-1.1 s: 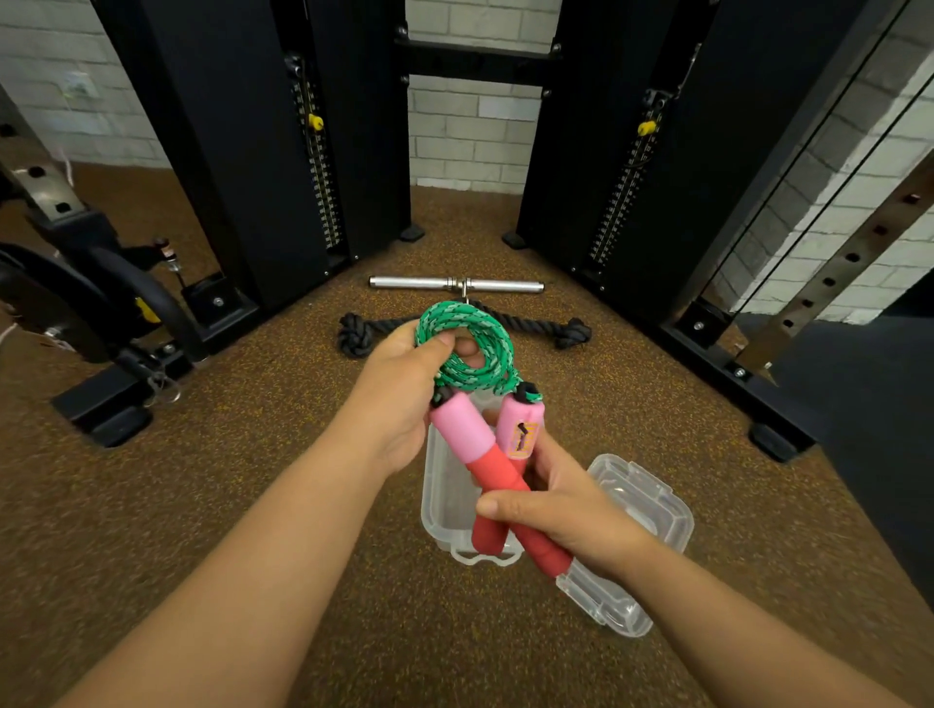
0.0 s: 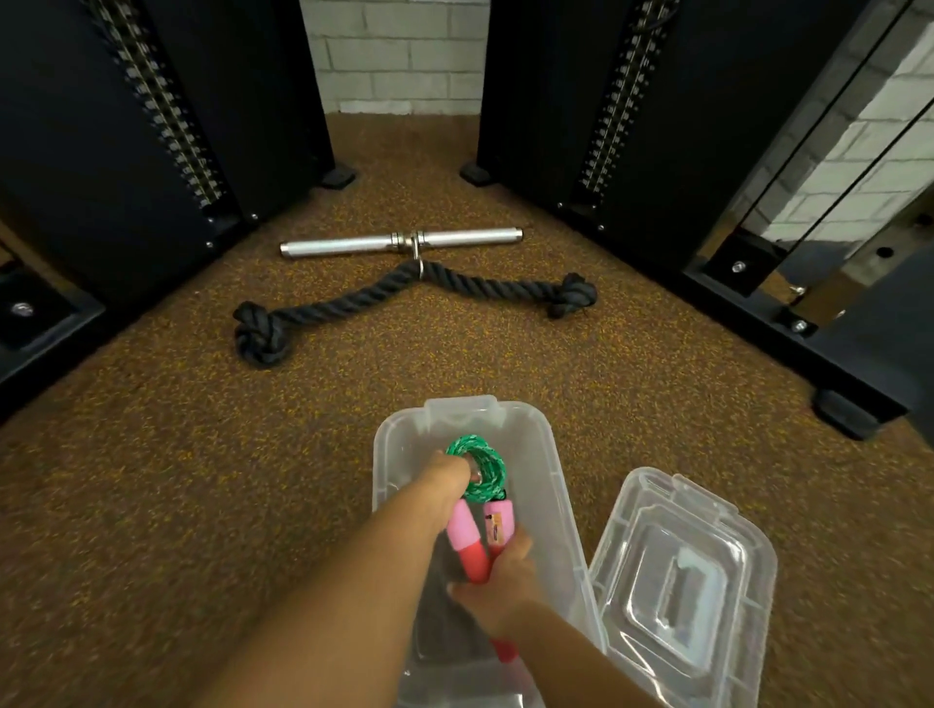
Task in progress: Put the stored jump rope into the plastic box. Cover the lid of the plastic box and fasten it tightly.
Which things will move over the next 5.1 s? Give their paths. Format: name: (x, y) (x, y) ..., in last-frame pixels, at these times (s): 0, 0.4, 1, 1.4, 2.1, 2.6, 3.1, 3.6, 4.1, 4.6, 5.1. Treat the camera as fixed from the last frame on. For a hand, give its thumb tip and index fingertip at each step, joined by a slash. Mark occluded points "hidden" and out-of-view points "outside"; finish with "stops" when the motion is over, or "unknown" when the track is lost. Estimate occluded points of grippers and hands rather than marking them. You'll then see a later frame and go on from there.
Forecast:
green jump rope with pink and red handles: (480, 523) (475, 516) (470, 574) stops
clear plastic lid with handle: (683, 591) (683, 591) (683, 591) (683, 591) (671, 600) (685, 555) (671, 503) (476, 540) (477, 541) (475, 545) (486, 589)
left hand: (473, 467)/(466, 469) (459, 476)/(438, 484) (517, 485)/(499, 440) (767, 653)/(772, 582) (688, 700)/(654, 614) (860, 638)/(708, 568) (672, 591)/(634, 511) (408, 607)/(397, 562) (400, 611)/(406, 566) (406, 628)/(394, 616) (396, 676)/(386, 651)
right hand: (446, 585)/(508, 535) (440, 558)/(516, 513) (678, 534)/(666, 508) outside outside (748, 674)/(763, 666) (805, 637)/(808, 592) (583, 604)/(583, 568) (576, 624)/(570, 585) (567, 636)/(568, 611) (585, 699)/(586, 666)

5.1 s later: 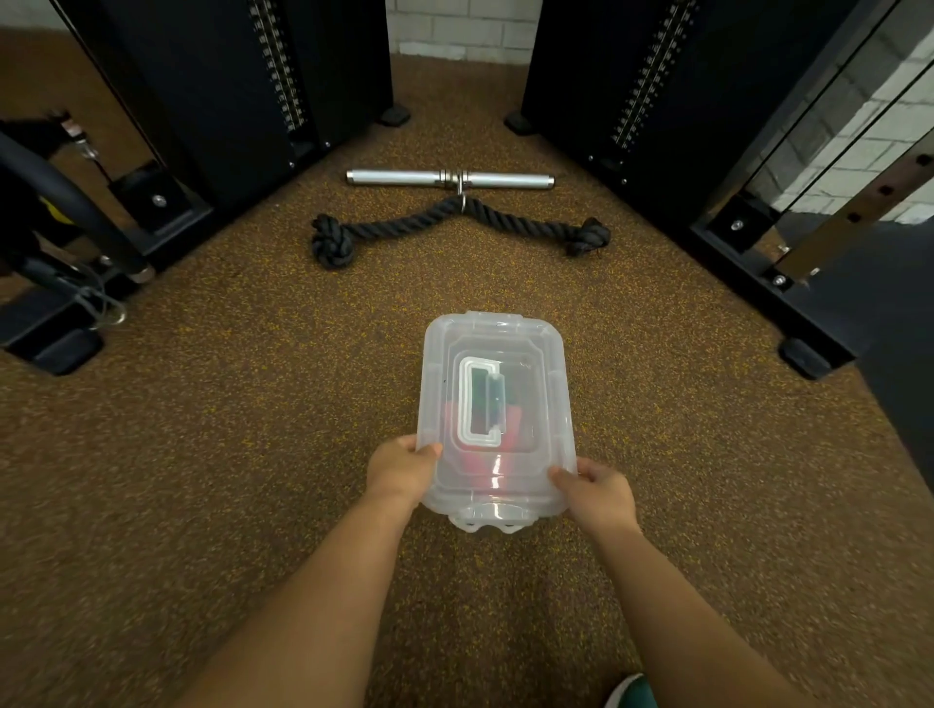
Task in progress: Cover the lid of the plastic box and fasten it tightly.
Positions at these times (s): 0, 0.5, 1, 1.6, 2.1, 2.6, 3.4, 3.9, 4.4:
left hand: (435, 443)/(427, 437) (435, 449)/(428, 445) (517, 559)/(476, 426) (479, 526)/(478, 423) (473, 437)/(481, 406) (479, 304)/(466, 332) (488, 336)/(475, 320) (488, 328)/(476, 305) (477, 321)/(473, 300)
right hand: (552, 471)/(556, 461) (556, 473)/(559, 460) (556, 472)/(527, 514) (546, 474)/(530, 515) (508, 433)/(509, 398) (540, 375)/(553, 342) (531, 372)/(537, 335) (492, 329)/(489, 297) (497, 329)/(492, 303)

